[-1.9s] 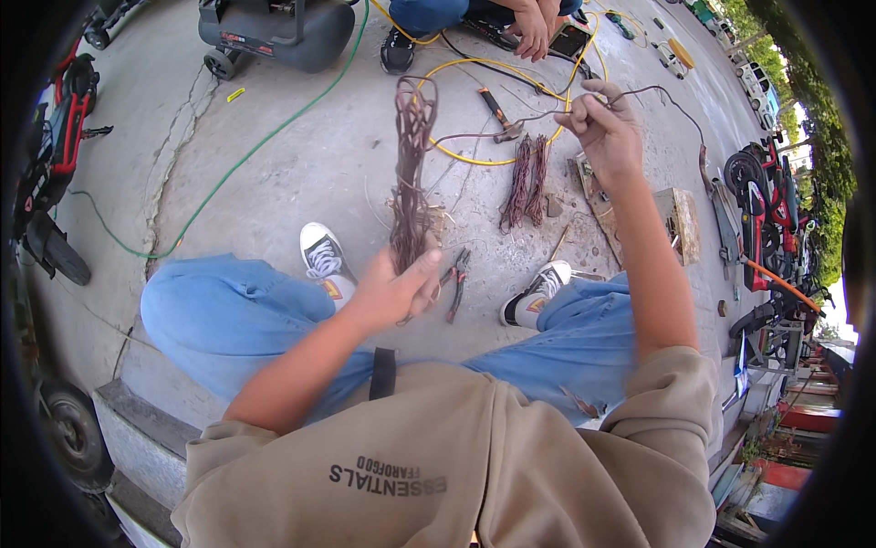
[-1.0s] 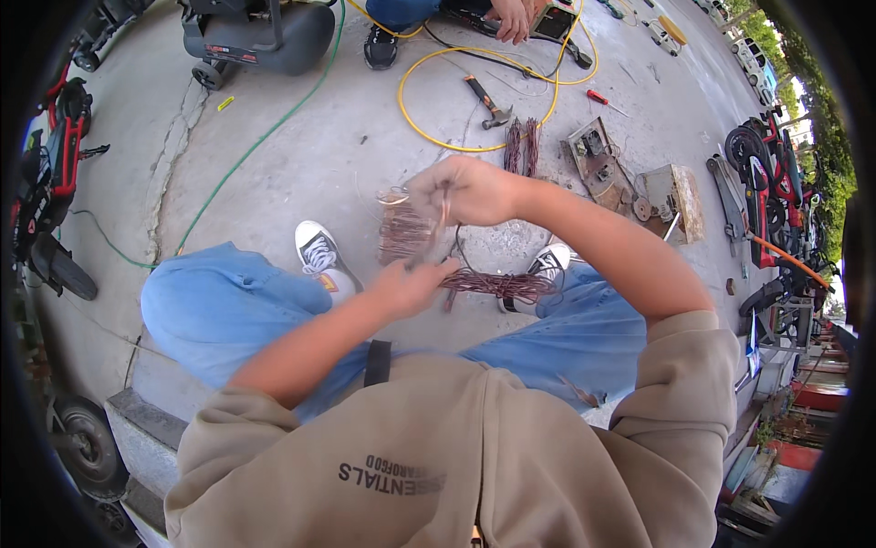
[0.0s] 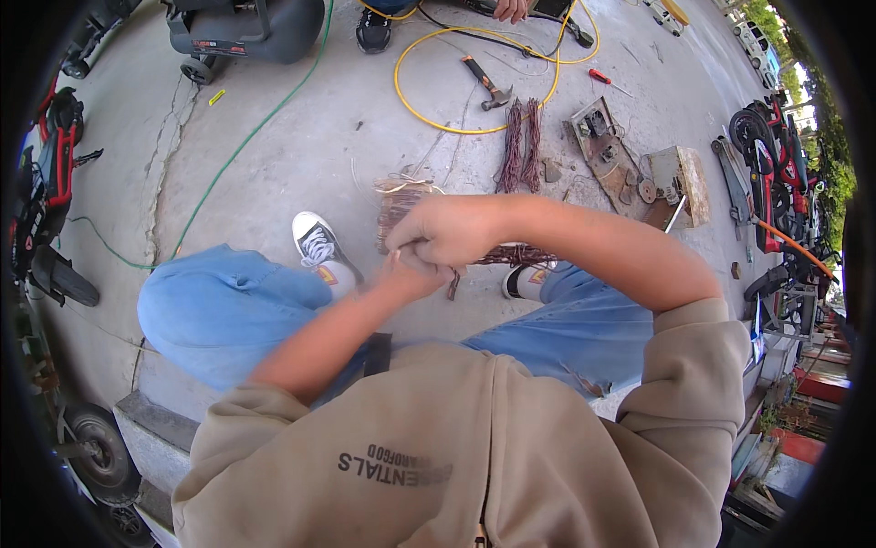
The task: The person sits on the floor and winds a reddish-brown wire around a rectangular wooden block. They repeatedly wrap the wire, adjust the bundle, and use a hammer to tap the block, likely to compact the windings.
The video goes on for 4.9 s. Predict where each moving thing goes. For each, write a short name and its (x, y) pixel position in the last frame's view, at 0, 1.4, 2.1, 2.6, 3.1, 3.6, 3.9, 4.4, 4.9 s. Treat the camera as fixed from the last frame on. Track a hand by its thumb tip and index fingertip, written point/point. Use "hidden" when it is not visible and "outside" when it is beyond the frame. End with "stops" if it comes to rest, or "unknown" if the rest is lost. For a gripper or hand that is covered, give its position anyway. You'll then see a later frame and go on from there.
reddish-brown wire bundle: (490, 255) (525, 190) (533, 198) (495, 152) (456, 150) (384, 129) (373, 128) (440, 151) (449, 163)
reddish-brown wire bundle: (512, 148) (512, 148) (512, 148) (512, 148) (512, 148) (514, 148) (510, 152) (475, 127) (470, 142)
left hand: (456, 262)/(450, 248) (535, 217)/(548, 224) (530, 229)/(533, 239) (509, 194)/(493, 194) (449, 121)/(482, 137) (399, 110)/(391, 114) (389, 117)/(377, 104) (452, 144)/(446, 119) (468, 137)/(474, 133)
right hand: (424, 270)/(417, 272) (543, 131)/(535, 131) (567, 115)/(569, 117) (547, 20)/(521, 24) (587, 86)/(576, 91) (497, 159)/(526, 136) (499, 161)/(527, 147) (466, 139)/(471, 119) (460, 147)/(473, 124)

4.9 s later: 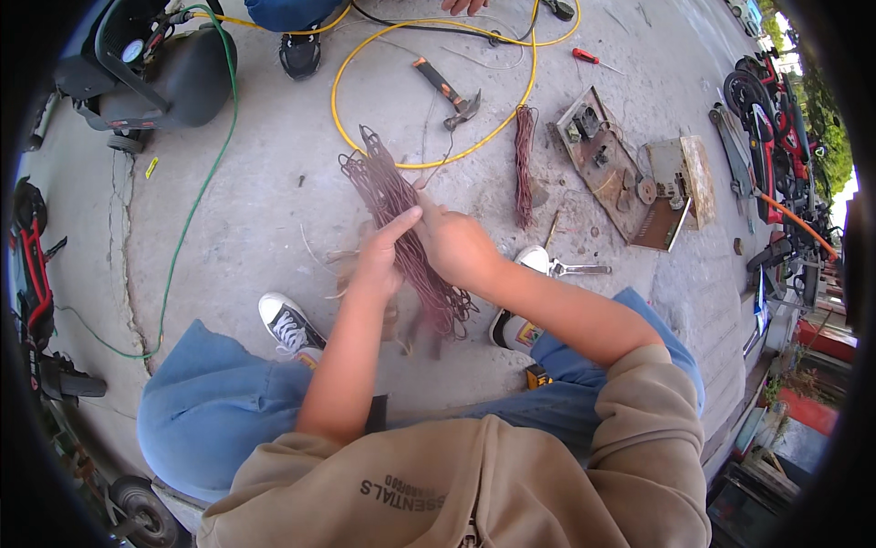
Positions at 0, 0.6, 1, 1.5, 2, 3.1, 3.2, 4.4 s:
reddish-brown wire bundle: (400, 244) (389, 226) (418, 236) (433, 260) (442, 269) (523, 331) (512, 307) (499, 240)
reddish-brown wire bundle: (418, 230) (401, 211) (435, 227) hidden hidden hidden hidden hidden
reddish-brown wire bundle: (524, 166) (525, 166) (458, 210) hidden hidden hidden hidden hidden
left hand: (417, 210)/(426, 189) (402, 201)/(397, 188) (441, 209)/(436, 189) (454, 242)/(449, 233) (461, 261)/(456, 238) (528, 373)/(537, 322) (524, 345)/(527, 292) (507, 291)/(469, 241)
right hand: (410, 222)/(423, 181) (513, 188)/(534, 184) (476, 252)/(477, 195) (474, 312)/(465, 250) (505, 235)/(501, 205) (529, 278)/(534, 269) (541, 257)/(531, 250) (496, 232)/(496, 216)

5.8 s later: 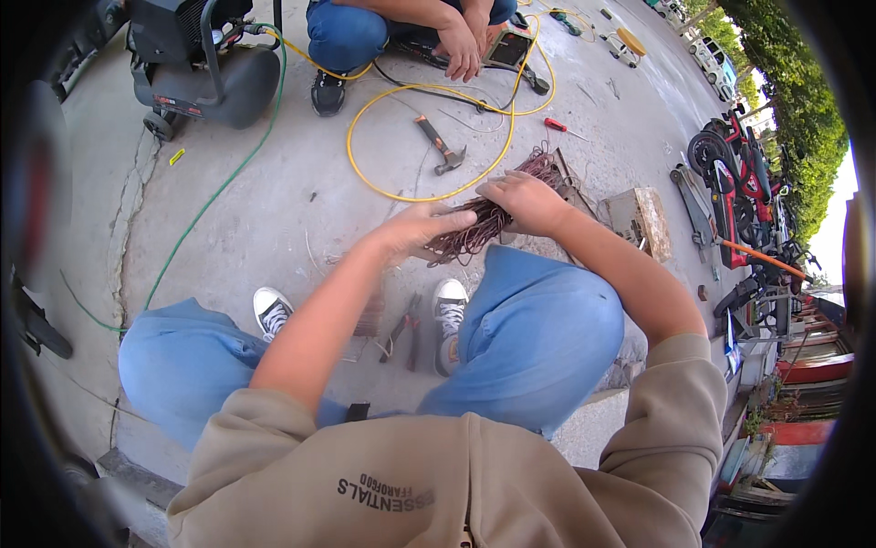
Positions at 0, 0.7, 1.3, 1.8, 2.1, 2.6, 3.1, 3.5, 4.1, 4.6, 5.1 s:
reddish-brown wire bundle: (490, 212) (420, 232) (427, 242) (442, 233) (443, 233) (448, 232) (444, 231) stops
claw hammer with black and orange handle: (439, 144) (437, 137) (465, 149) (502, 206) (507, 208) (493, 228) (489, 229) (489, 233) (508, 193) (527, 180) (533, 183)
left hand: (475, 215)/(467, 222) (401, 251)/(403, 231) (420, 275)/(401, 241) (443, 259)/(416, 229) (429, 257)/(421, 225) (423, 245)/(422, 229) (419, 254)/(419, 230) (423, 257)/(420, 229) (423, 246)/(422, 234) (435, 250)/(417, 229) (434, 252)/(416, 228)
right hand: (508, 219)/(490, 196) (450, 153)/(436, 148) (474, 160)/(466, 153) (502, 226)/(496, 233) (498, 235)/(504, 230) (486, 252)/(494, 254) (484, 247)/(482, 255) (488, 248)/(487, 252) (509, 213)/(504, 228) (532, 202)/(519, 215) (527, 204)/(517, 219)

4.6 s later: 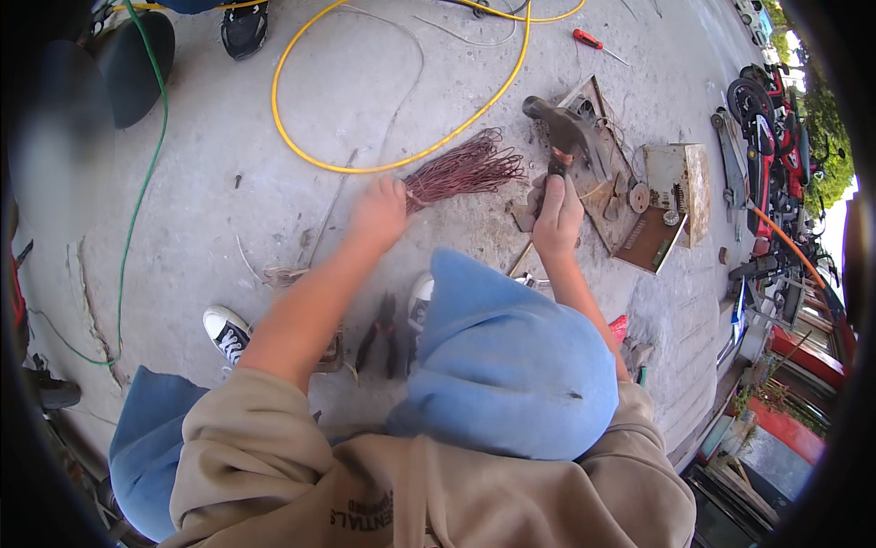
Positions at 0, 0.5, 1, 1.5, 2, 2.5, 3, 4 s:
claw hammer with black and orange handle: (558, 162) (566, 164) (580, 178) (546, 211) (483, 209) (475, 221) (535, 165) (539, 178)
left hand: (416, 218)/(390, 190) (414, 221)/(388, 190) (419, 219)/(392, 189) (416, 217)/(397, 187) (410, 216)/(393, 187) (405, 215)/(388, 185) (409, 215)/(391, 186) (431, 221)/(405, 200)
right hand: (558, 177)/(536, 187) (550, 176)/(533, 191) (553, 181)/(536, 193) (526, 218)/(513, 224) (481, 219)/(478, 232) (479, 229)/(476, 247) (538, 167)/(526, 193) (542, 188)/(527, 212)

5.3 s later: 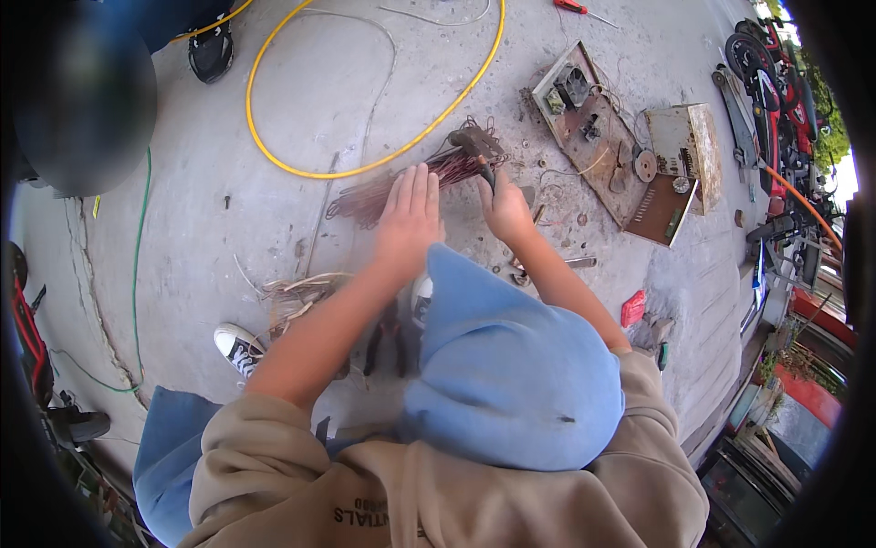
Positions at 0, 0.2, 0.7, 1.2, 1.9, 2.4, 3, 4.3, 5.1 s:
reddish-brown wire bundle: (415, 178) (419, 174) (419, 174) (420, 178) (421, 179) (407, 167) (403, 156) (427, 193) (426, 192)
claw hammer with black and orange handle: (486, 166) (525, 159) (535, 175) (505, 165) (493, 188) (527, 216) (510, 186) (530, 222) (518, 188)
left hand: (426, 207)/(414, 164) (437, 202)/(421, 159) (426, 199)/(421, 161) (424, 198)/(424, 165) (430, 199)/(430, 159) (444, 206)/(397, 206) (358, 169)/(370, 134) (409, 231)/(392, 201) (411, 232)/(391, 202)
right hand: (480, 185)/(495, 186) (514, 178)/(518, 184) (508, 188)/(517, 194) (495, 181)/(504, 189) (487, 201)/(501, 208) (515, 229)/(506, 235) (503, 201)/(507, 212) (502, 224)/(511, 224) (493, 209)/(500, 215)

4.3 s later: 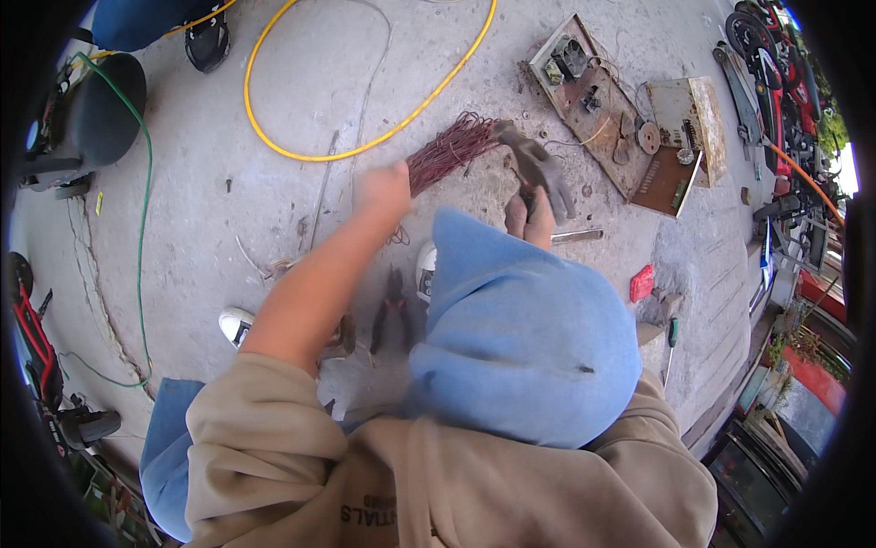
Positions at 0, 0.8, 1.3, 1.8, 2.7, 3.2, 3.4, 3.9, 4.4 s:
claw hammer with black and orange handle: (531, 189) (516, 155) (489, 200) (505, 160) (501, 182) (508, 151) (512, 168) (507, 145) (525, 196)
right hand: (503, 192)/(513, 192) (492, 175)/(501, 183) (476, 210)/(488, 215) (498, 173)/(508, 177) (492, 195)/(501, 200) (496, 168)/(503, 176) (502, 179)/(512, 184) (501, 163)/(513, 171) (512, 207)/(524, 207)

